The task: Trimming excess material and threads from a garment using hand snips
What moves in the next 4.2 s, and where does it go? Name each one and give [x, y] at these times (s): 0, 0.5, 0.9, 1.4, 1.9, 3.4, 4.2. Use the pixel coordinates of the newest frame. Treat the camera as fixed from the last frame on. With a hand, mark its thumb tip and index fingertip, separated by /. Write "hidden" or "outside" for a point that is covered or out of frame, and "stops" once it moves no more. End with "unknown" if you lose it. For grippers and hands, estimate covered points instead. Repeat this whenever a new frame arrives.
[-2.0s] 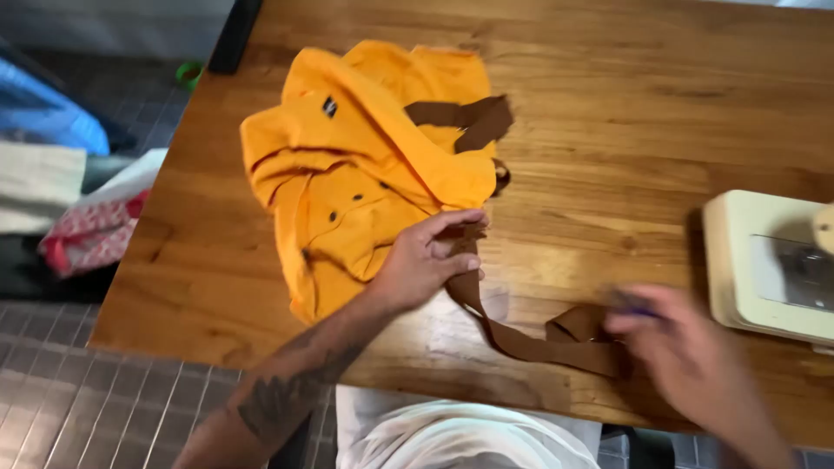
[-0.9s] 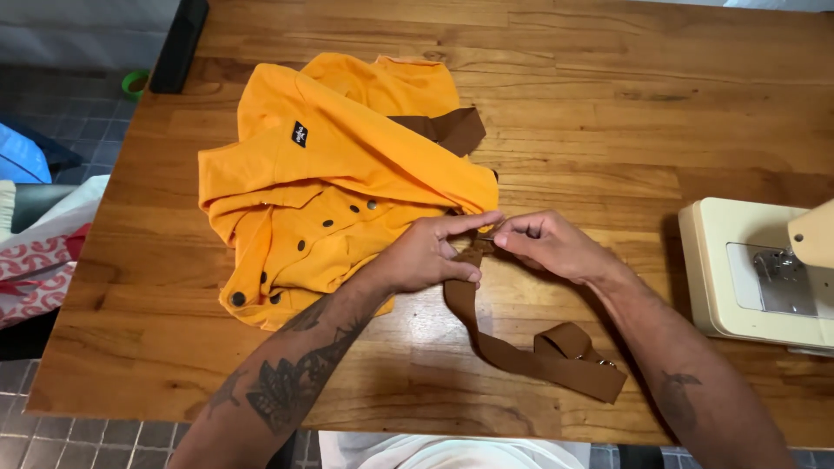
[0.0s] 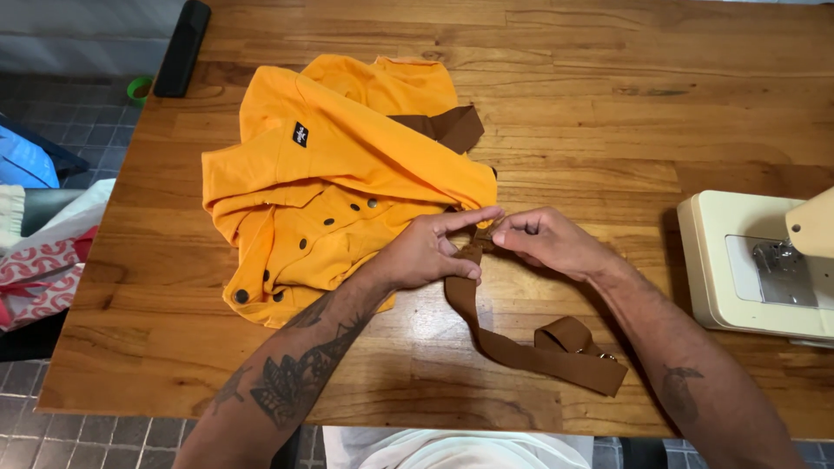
blue-handled thread snips: [499, 237] [499, 236] [503, 237] [504, 236] [502, 236] [500, 284] [534, 259]
left hand: [480, 277]/[498, 204] [481, 276]/[497, 206] [481, 273]/[497, 201] [481, 275]/[495, 203] [480, 275]/[496, 202] [487, 242]/[471, 169] [494, 270]/[489, 239]
right hand: [498, 239]/[499, 251] [496, 238]/[498, 250] [503, 234]/[501, 246] [502, 235]/[499, 244] [498, 234]/[496, 243] [483, 301]/[497, 297] [495, 269]/[502, 267]

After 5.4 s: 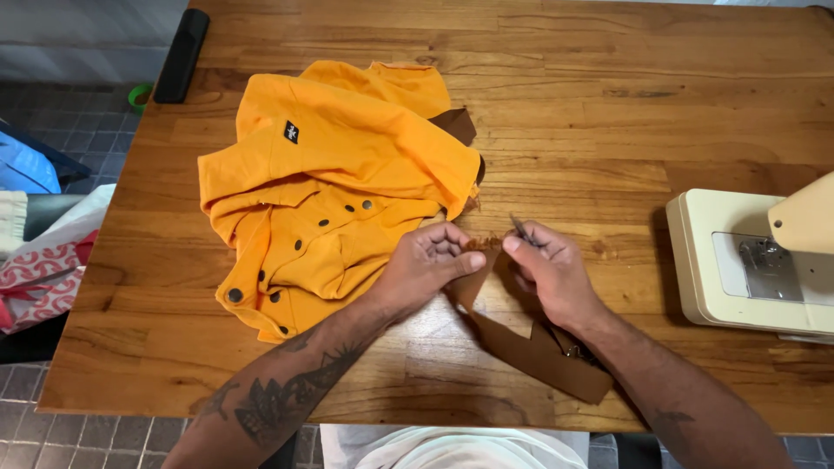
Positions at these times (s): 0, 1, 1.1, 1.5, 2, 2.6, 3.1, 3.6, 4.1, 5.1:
brown strap with metal clasp: [521, 347] [509, 349] [504, 355] [500, 354] [502, 349] [508, 352] [510, 353] [508, 353] [506, 350] [509, 357]
blue-handled thread snips: [525, 236] [545, 249] [548, 248] [538, 261] [538, 243] [546, 239] [541, 239] [538, 237] [499, 254] [501, 268]
left hand: [483, 258]/[473, 247] [477, 265]/[506, 257] [490, 288]/[493, 271] [495, 325]/[495, 288] [491, 265]/[490, 275] [496, 268]/[506, 283] [493, 265]/[506, 274] [491, 264]/[489, 266] [476, 245]/[475, 246] [491, 268]/[490, 270]
right hand: [509, 239]/[507, 248] [509, 262]/[519, 264] [510, 264]/[524, 270] [505, 269]/[508, 277] [491, 250]/[491, 249] [494, 241]/[500, 241] [496, 244]/[497, 247] [505, 228]/[498, 246] [498, 257]/[496, 266] [492, 263]/[496, 282]

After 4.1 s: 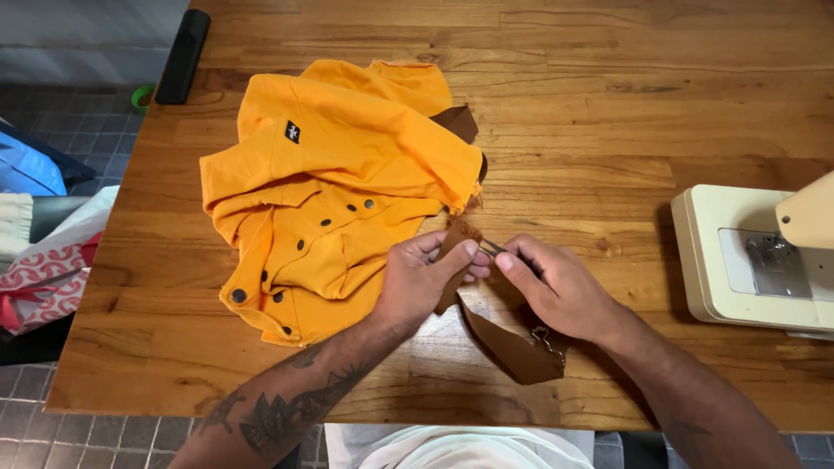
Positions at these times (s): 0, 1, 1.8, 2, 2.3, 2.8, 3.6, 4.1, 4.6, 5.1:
left hand: [479, 246]/[478, 246] [494, 268]/[494, 271] [487, 257]/[488, 263] [487, 258]/[488, 262] [487, 259]/[488, 266] [487, 259]/[486, 266] [487, 256]/[487, 260] [495, 265]/[493, 264] [495, 260]/[491, 257] [490, 259]/[488, 259]
right hand: [501, 257]/[500, 267] [496, 263]/[500, 282] [503, 262]/[509, 284] stops

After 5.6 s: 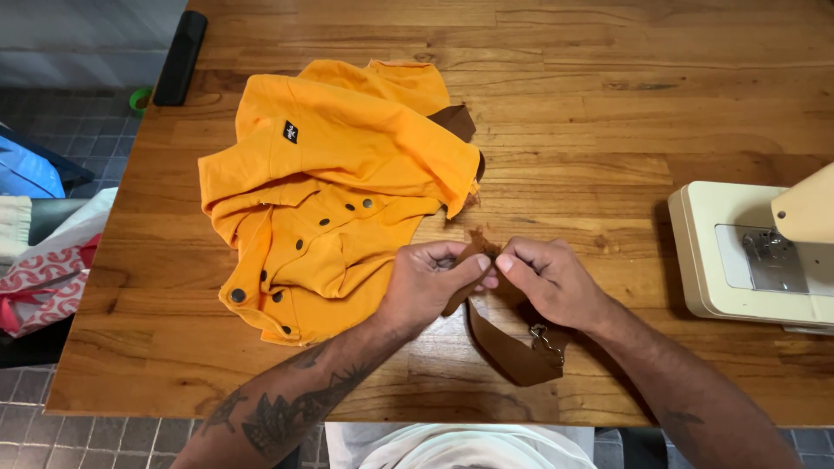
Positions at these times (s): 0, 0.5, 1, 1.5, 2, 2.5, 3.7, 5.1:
blue-handled thread snips: [500, 258] [501, 259] [501, 257] [500, 258] [501, 258] [499, 254] [497, 259] [526, 253]
left hand: [496, 261]/[492, 259] [493, 260]/[487, 254] [494, 258]/[488, 254] [498, 261]/[492, 256] [486, 258]/[479, 251] [482, 254]/[477, 248] [491, 265]/[483, 257] [491, 252]/[484, 242]
right hand: [498, 256]/[507, 283] [500, 257]/[511, 283] [496, 251]/[504, 280] [495, 253]/[503, 282] [502, 256]/[509, 283] [505, 252]/[515, 280] [499, 257]/[506, 285] [489, 272]/[501, 258]

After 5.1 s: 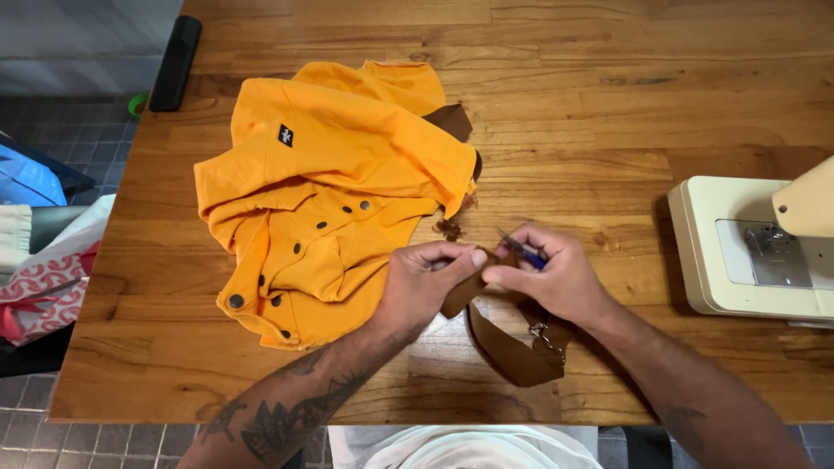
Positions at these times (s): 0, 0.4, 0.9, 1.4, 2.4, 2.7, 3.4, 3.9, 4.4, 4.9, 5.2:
orange garment with snap buttons: [327, 191] [327, 191] [327, 191] [327, 191] [328, 195] [330, 196] [337, 202] [341, 201] [331, 201] stops
brown strap with metal clasp: [513, 352] [517, 341] [513, 339] [522, 336] [548, 295] [536, 342] stops
blue-handled thread snips: [524, 253] [536, 240] [535, 239] [534, 237] [573, 190] [532, 226] [523, 268] [531, 262] [504, 284] [494, 273] [495, 277]
left hand: [488, 252]/[482, 242] [491, 257]/[486, 248] [482, 250]/[479, 247] [488, 256]/[483, 249] [460, 225]/[445, 205] [450, 235]/[445, 235] [456, 234]/[454, 224] [461, 271]/[467, 273] [449, 287]/[463, 282] [439, 272]/[452, 270] [446, 274]/[459, 273]
right hand: [486, 272]/[498, 258] [500, 246]/[503, 252] [508, 237]/[503, 241] [506, 252]/[505, 260] [562, 189]/[580, 188] [525, 224]/[511, 208] [489, 271]/[495, 272] [493, 288]/[500, 244] [522, 281]/[501, 269] [493, 290]/[495, 256] [488, 287]/[493, 262]

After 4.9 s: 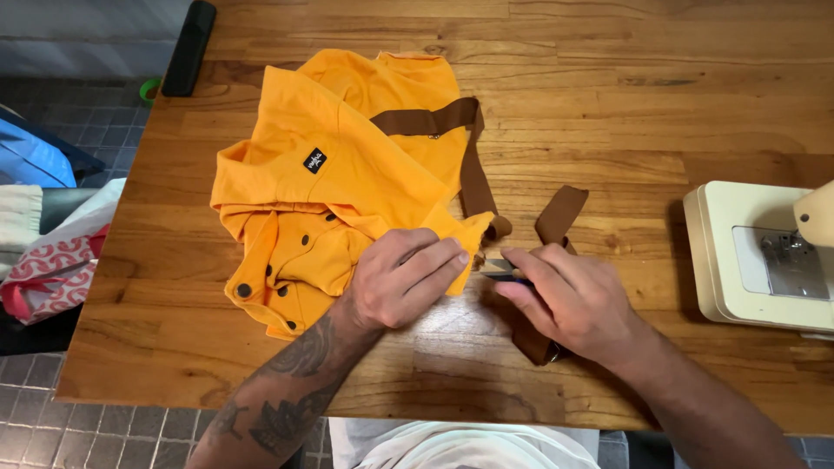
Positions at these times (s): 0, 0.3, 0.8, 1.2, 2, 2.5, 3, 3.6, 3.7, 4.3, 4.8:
blue-handled thread snips: [506, 270] [506, 274] [508, 272] [510, 272] [538, 267] [528, 261] [523, 251] [521, 254] [521, 255] [522, 247] [545, 281]
left hand: [452, 266]/[464, 265] [458, 268]/[471, 268] [461, 272]/[473, 268] [462, 274]/[477, 269] [467, 251]/[485, 249] [482, 250]/[439, 249] [493, 258]/[488, 242] [483, 251]/[483, 242] [483, 251]/[483, 242] [488, 257]/[486, 248] [487, 275]/[485, 278]
right hand: [504, 286]/[507, 252] [499, 284]/[506, 259] [503, 278]/[508, 259] [503, 278]/[508, 261] [512, 276]/[520, 254] [496, 274]/[505, 262] [489, 256]/[492, 242] [490, 259]/[496, 248] [489, 260]/[496, 249] [495, 250]/[493, 247] [502, 294]/[511, 282]

